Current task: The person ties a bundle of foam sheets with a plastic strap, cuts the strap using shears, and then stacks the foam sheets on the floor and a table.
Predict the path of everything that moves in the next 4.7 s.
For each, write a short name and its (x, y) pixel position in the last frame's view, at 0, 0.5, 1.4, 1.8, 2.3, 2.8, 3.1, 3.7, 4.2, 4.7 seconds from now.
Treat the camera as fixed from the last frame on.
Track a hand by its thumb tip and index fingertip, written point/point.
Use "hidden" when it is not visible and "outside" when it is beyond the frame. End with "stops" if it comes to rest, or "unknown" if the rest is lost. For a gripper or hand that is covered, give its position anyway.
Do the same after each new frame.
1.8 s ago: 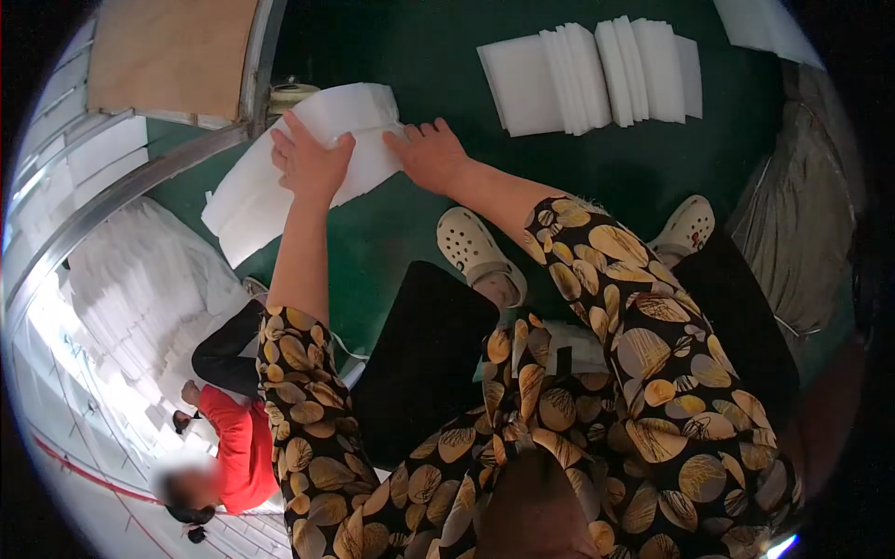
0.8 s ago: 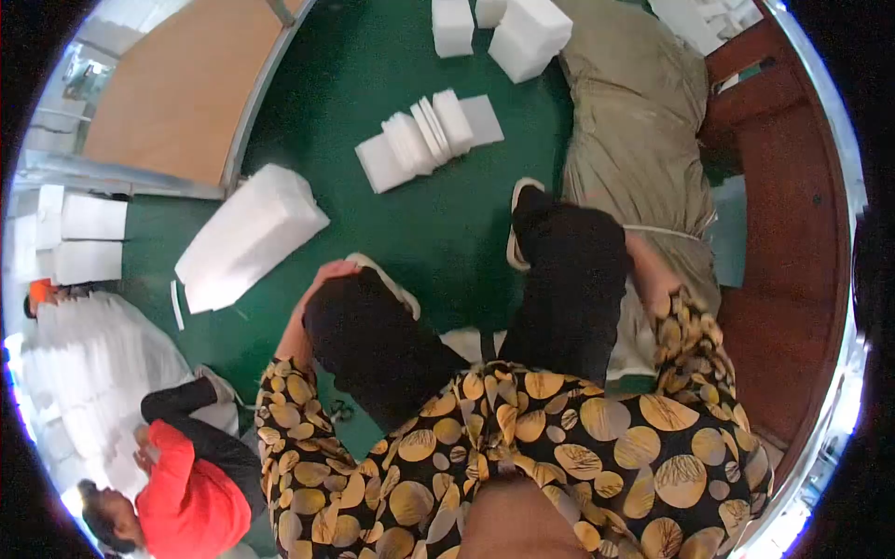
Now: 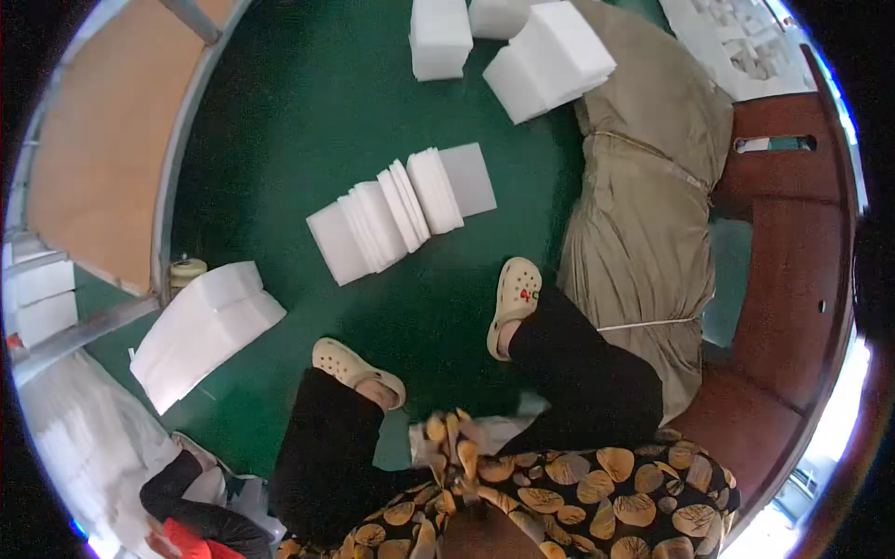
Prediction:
stack of white foam sheets: (548, 63) (548, 63) (546, 64) (554, 87) (567, 107) (522, 173) (373, 229) (362, 296) (406, 231) (405, 217)
left hand: (321, 406)/(326, 408) (295, 415)/(302, 416) (483, 156)/(491, 164) (486, 126)/(494, 133) (510, 114)/(516, 120) (446, 129)/(460, 138) (234, 207)/(249, 203) (274, 293)/(278, 295) (355, 257)/(365, 257) (343, 254)/(335, 261)
right hand: (557, 343)/(557, 342) (576, 321)/(576, 319) (599, 46)/(603, 38) (595, 61)/(598, 50) (619, 72)/(619, 58) (580, 113)/(577, 103) (453, 151)/(449, 143) (449, 246)/(440, 243) (446, 186)/(445, 192) (485, 94)/(486, 96)

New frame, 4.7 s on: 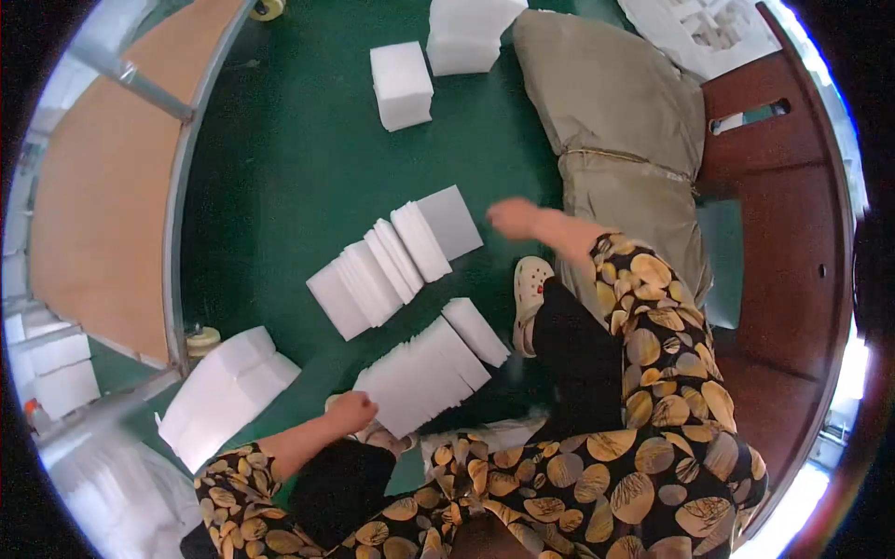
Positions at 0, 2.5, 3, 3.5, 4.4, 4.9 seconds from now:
stack of white foam sheets: (468, 31) hidden (529, 255) (540, 249) (504, 260) (506, 250)

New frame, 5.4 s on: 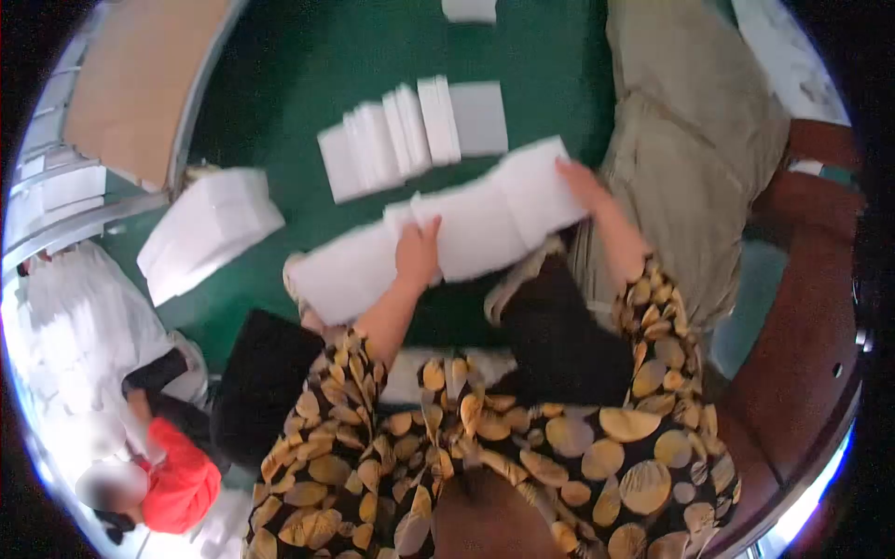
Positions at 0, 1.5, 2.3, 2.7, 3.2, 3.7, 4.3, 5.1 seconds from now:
stack of white foam sheets: (352, 268) (352, 268) (357, 279) (360, 279) (354, 287) (360, 285) (369, 277) (385, 260)
stack of white foam sheets: (503, 210) (503, 206) (500, 227) (497, 232) (502, 233) (498, 231) (492, 225) (514, 218)
left hand: (442, 234)/(421, 222) (513, 258)/(516, 215) (278, 298)/(290, 300) (281, 277)/(316, 270) (267, 298)/(294, 291) (280, 299)/(296, 300) (311, 291)/(288, 280) (531, 263)/(534, 210)
right hand: (553, 167)/(556, 167) (548, 179)/(550, 175) (577, 166)/(564, 178) (562, 169)/(541, 185) (588, 182)/(563, 189) (562, 184)/(547, 193) (542, 185)/(536, 192) (558, 179)/(532, 194)

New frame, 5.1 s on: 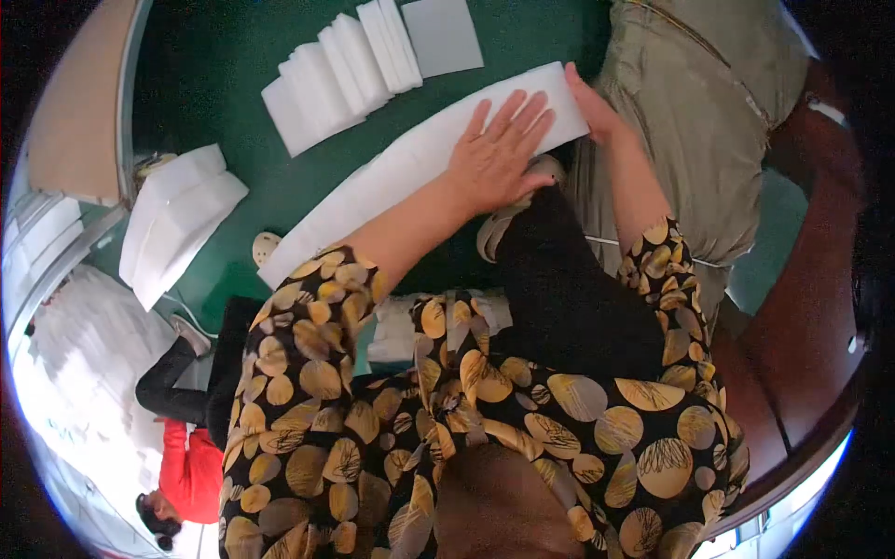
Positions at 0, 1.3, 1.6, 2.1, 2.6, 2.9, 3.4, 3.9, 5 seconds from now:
stack of white foam sheets: (350, 210) (303, 245) (305, 244) (308, 232) (321, 229) (313, 230) (297, 237) (314, 229) (317, 230)
stack of white foam sheets: (510, 119) (449, 142) (452, 140) (454, 123) (466, 148) (455, 149) (453, 150) (465, 147) (458, 151)
left hand: (537, 179)/(535, 112) (329, 251)/(280, 234) (290, 258)/(257, 254) (252, 265)/(274, 259) (257, 237)/(276, 239) (273, 239)/(262, 252) (391, 202)/(361, 164) (284, 219)/(252, 227) (318, 234)/(257, 245)
right hand: (565, 66)/(533, 83) (565, 58)/(538, 76) (565, 59)/(538, 74) (556, 68)/(541, 70) (538, 72)/(534, 95) (509, 98)/(519, 107) (506, 98)/(518, 103) (508, 99)/(538, 92) (494, 108)/(525, 95)

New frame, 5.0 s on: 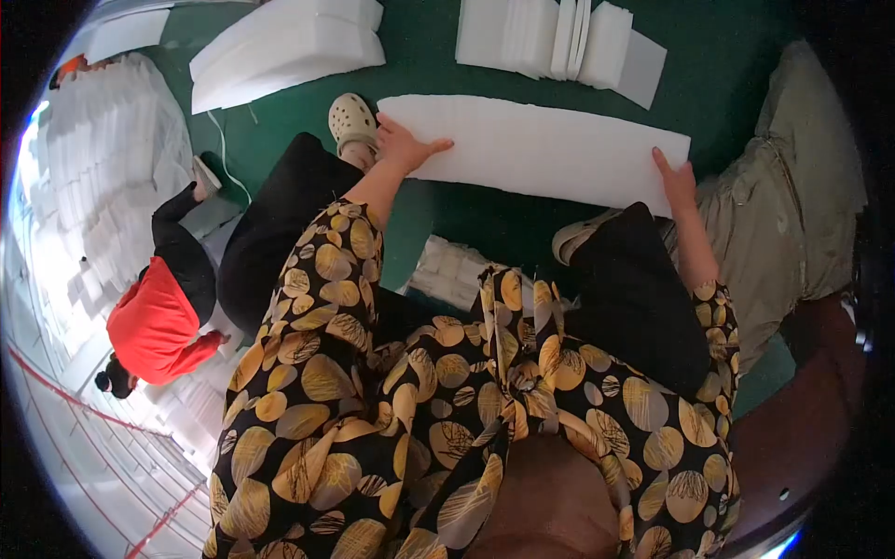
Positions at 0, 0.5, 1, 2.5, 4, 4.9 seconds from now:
left hand: (448, 145)/(376, 118) (440, 154)/(391, 107) (389, 145)/(395, 128) (401, 111)/(394, 110) (415, 115)/(409, 106) (438, 112)/(427, 107)
right hand: (653, 151)/(671, 157) (658, 154)/(673, 161) (661, 155)/(697, 167) (675, 165)/(701, 175) stops

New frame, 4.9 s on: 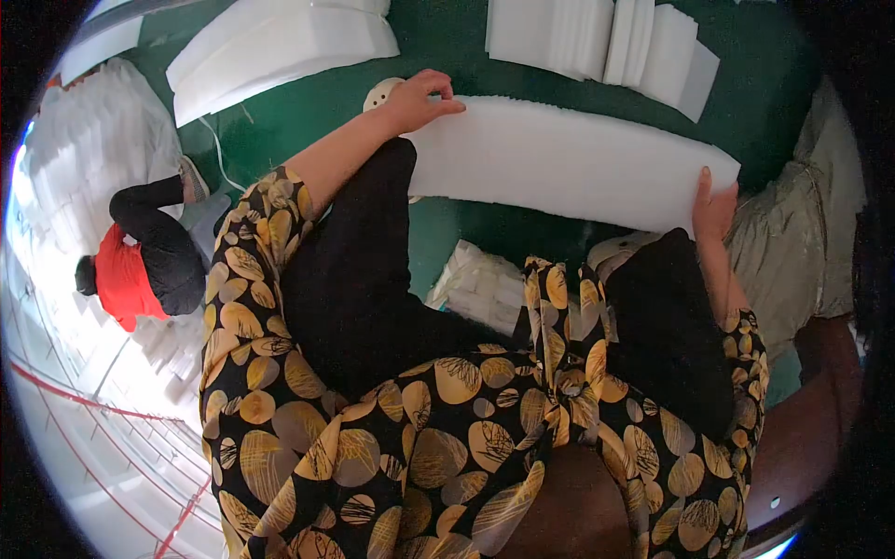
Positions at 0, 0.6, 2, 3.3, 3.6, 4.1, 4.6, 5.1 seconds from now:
stack of white foam sheets: (495, 151) (496, 153) (506, 158) (499, 163) (501, 162) (501, 163) (504, 165) (506, 169)
left hand: (459, 109)/(446, 103) (458, 107)/(474, 97) (488, 113)/(500, 108) (514, 117)/(532, 105) (514, 119)/(532, 113) (540, 130)/(525, 114) (540, 128)/(547, 108) (537, 127)/(558, 119)

